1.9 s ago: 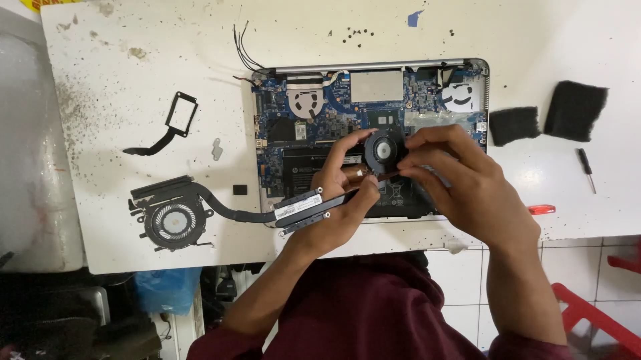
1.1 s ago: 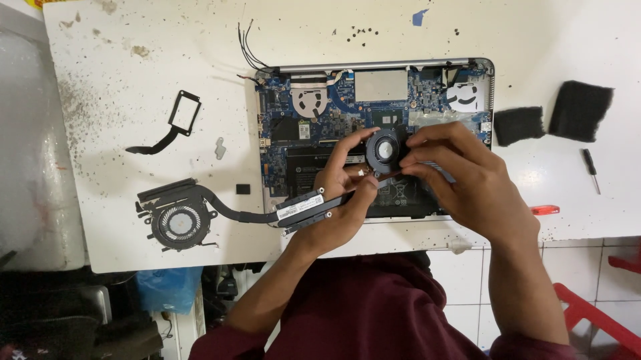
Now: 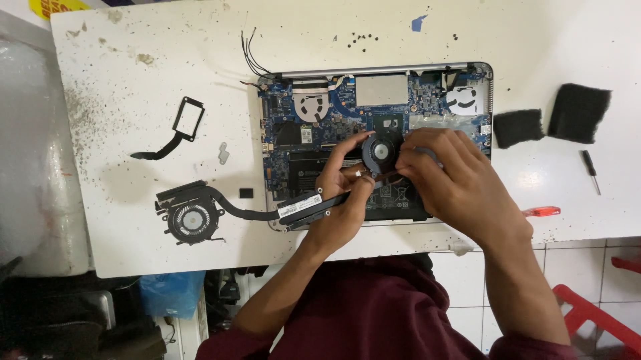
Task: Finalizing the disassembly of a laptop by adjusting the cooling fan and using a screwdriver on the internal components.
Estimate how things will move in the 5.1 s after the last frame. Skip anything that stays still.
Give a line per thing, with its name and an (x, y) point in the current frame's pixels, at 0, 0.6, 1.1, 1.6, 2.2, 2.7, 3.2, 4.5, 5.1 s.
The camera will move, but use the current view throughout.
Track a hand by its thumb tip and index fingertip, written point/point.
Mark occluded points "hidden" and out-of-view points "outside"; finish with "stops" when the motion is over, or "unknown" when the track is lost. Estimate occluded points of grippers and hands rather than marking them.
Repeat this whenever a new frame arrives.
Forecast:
right hand: (400, 164)/(408, 161) (397, 162)/(406, 157) (420, 154)/(420, 154) (410, 164)/(409, 162) (405, 175)/(407, 163) (406, 175)/(409, 164) (410, 174)/(412, 163) (387, 219)/(392, 208) (585, 219)/(595, 240)

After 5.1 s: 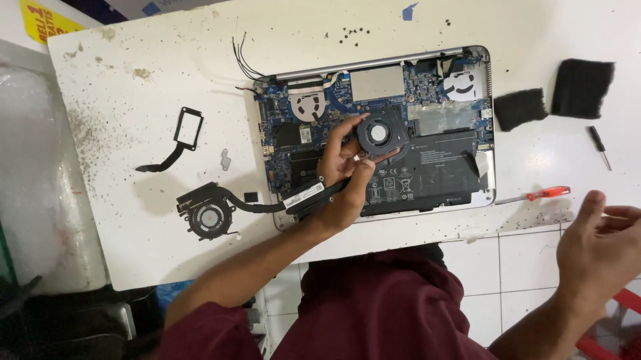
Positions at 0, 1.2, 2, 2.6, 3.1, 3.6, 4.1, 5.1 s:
red-handled screwdriver: (534, 196) (426, 239) (423, 237) (420, 238) (454, 234) (496, 170) (474, 156) (464, 156)
left hand: (371, 156)/(363, 122) (381, 159)/(370, 116) (380, 160)/(369, 116) (379, 161)/(368, 117) (380, 163)/(369, 119) (382, 166)/(374, 125) stops
right hand: (597, 193)/(608, 214) (440, 265)/(439, 247) (434, 261)/(437, 243) (431, 262)/(436, 244) (468, 253)/(482, 239) (512, 179)/(499, 158) (479, 165)/(469, 146) (467, 164)/(455, 147)

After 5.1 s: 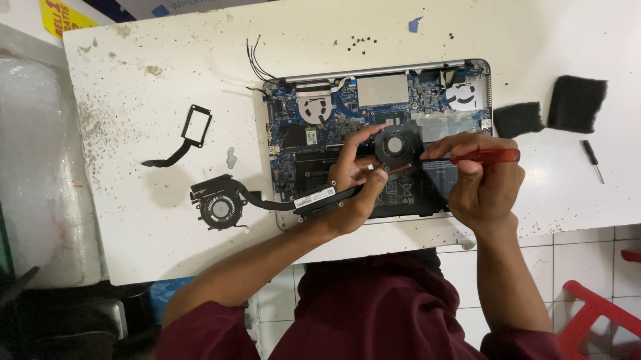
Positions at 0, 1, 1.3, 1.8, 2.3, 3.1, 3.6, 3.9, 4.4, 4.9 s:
red-handled screwdriver: (467, 157) (462, 194) (451, 193) (448, 195) (473, 179) (468, 169) (474, 169) (477, 158) (497, 142) (516, 139)
right hand: (469, 166)/(457, 151) (464, 194)/(457, 190) (445, 191)/(445, 185) (442, 195)/(441, 189) (494, 176)/(478, 169) (488, 167)/(481, 152) (485, 170)/(488, 170) (489, 148)/(479, 150) (490, 145)/(474, 143) (500, 141)/(484, 146)

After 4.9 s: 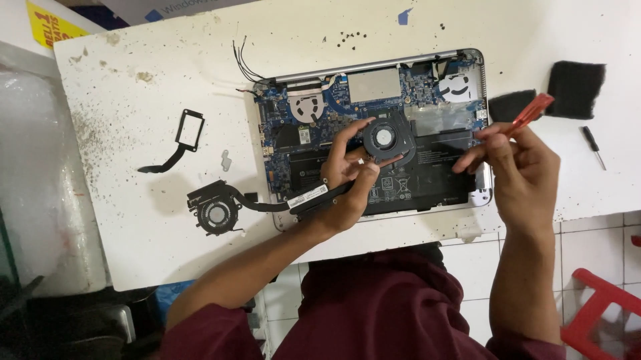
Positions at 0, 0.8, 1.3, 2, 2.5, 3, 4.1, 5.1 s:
red-handled screwdriver: (509, 130) (547, 191) (510, 182) (548, 177) (458, 176) (457, 173) stops
right hand: (492, 133)/(476, 139) (525, 181)/(599, 171) (498, 192)/(537, 150) (527, 171)/(593, 153) (443, 163)/(500, 187) (443, 157)/(494, 173) (445, 154)/(489, 170) (437, 155)/(483, 170)

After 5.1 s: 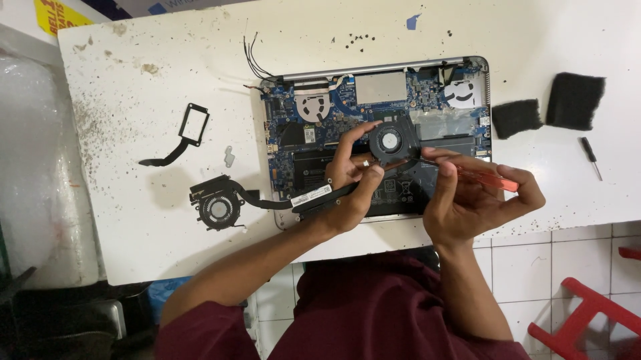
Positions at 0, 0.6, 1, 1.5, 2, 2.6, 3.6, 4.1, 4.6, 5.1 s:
red-handled screwdriver: (467, 173) (468, 173) (467, 172) (468, 172) (468, 170) (474, 161) stops
right hand: (448, 158)/(494, 174) (448, 158)/(496, 174) (451, 158)/(497, 174) (452, 156)/(498, 172) (449, 156)/(497, 166) (456, 149)/(507, 151) stops

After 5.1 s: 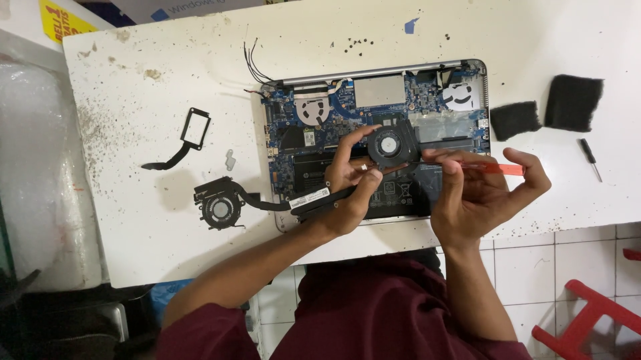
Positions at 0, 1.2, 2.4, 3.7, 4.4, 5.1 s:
red-handled screwdriver: (470, 166) (468, 163) (426, 155) (429, 157) (445, 173) (447, 174)
left hand: (381, 170)/(376, 130) (378, 171)/(375, 131) (378, 169)/(375, 133) (374, 171)/(377, 127) (384, 182)/(389, 135) (383, 186)/(388, 139)
right hand: (451, 153)/(500, 157) (446, 149)/(495, 150) (415, 163)/(448, 132) (411, 165)/(447, 130) (429, 182)/(480, 152) (425, 183)/(492, 150)

